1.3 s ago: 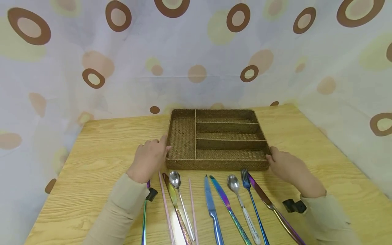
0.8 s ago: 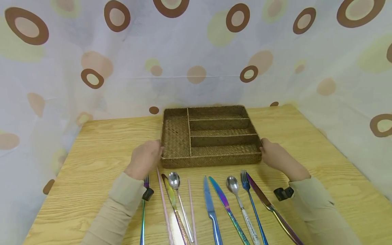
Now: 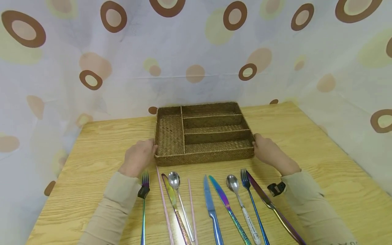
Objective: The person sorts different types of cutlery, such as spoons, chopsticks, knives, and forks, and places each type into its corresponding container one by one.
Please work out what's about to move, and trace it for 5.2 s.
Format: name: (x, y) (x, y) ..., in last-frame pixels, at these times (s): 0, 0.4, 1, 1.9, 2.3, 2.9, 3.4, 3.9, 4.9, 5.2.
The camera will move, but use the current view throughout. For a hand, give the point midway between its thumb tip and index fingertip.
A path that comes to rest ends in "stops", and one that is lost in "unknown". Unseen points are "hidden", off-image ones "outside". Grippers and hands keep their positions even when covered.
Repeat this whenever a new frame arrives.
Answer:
purple-gold table knife: (273, 207) (273, 207) (273, 207) (273, 207) (273, 209) (274, 200) (273, 195) (273, 178) (226, 141) (222, 144)
left hand: (161, 148) (162, 147) (162, 145) (162, 144) (162, 141) stops

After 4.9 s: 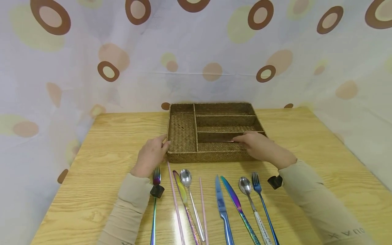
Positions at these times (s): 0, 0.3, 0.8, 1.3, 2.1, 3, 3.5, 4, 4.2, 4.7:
purple-gold table knife: (239, 142) (235, 145) (233, 150) hidden hidden hidden hidden hidden hidden hidden
blue metal fork: (265, 206) (265, 206) (265, 206) (265, 206) (265, 206) (270, 201) (275, 185) (257, 144) (248, 140) (240, 127)
right hand: (240, 141) (236, 144) (236, 146) (236, 147) (260, 172) (269, 199) (269, 176) (252, 146) (245, 140) (233, 126)

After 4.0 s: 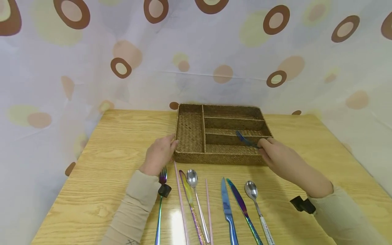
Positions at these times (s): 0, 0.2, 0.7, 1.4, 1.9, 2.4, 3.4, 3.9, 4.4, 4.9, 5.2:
blue metal fork: (265, 148) (257, 144) (249, 130) (243, 134) hidden hidden hidden hidden hidden hidden hidden
white-handled spoon: (260, 213) (260, 213) (260, 213) (260, 213) (260, 213) (260, 213) (260, 213) (260, 213) (264, 212) (271, 205) (269, 186)
right hand: (260, 150) (254, 143) (242, 129) (228, 131) (229, 131) (233, 131) (260, 194) (258, 204) (262, 204) (264, 192) (259, 178)

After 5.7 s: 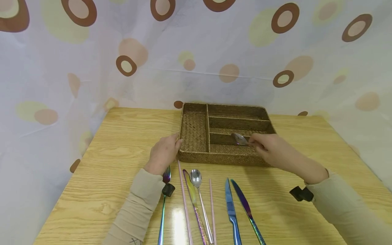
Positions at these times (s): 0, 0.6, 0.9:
white-handled spoon: (262, 147) (253, 123) (247, 117)
right hand: (253, 143) (245, 120) (241, 117)

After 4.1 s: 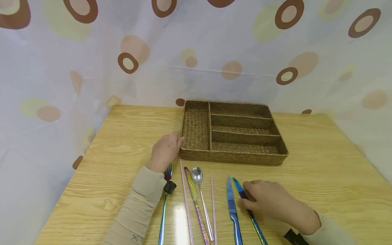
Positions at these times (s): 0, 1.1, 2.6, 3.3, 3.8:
rainbow knife with patterned handle: (251, 212) (256, 213) (263, 218) (267, 211) (273, 191)
right hand: (247, 196) (250, 197) (273, 227) (272, 217) (277, 193)

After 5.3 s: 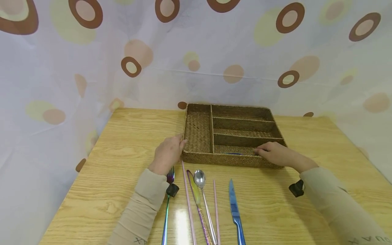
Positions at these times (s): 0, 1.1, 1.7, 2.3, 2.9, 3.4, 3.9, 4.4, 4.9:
blue steak knife: (236, 215) (236, 215) (236, 215) (235, 216) (236, 217) (237, 217) (238, 216) (248, 214) (253, 207)
right hand: (256, 150) (256, 150) (250, 178) (236, 224) (237, 239) (243, 231) (253, 234) (260, 231) (259, 214)

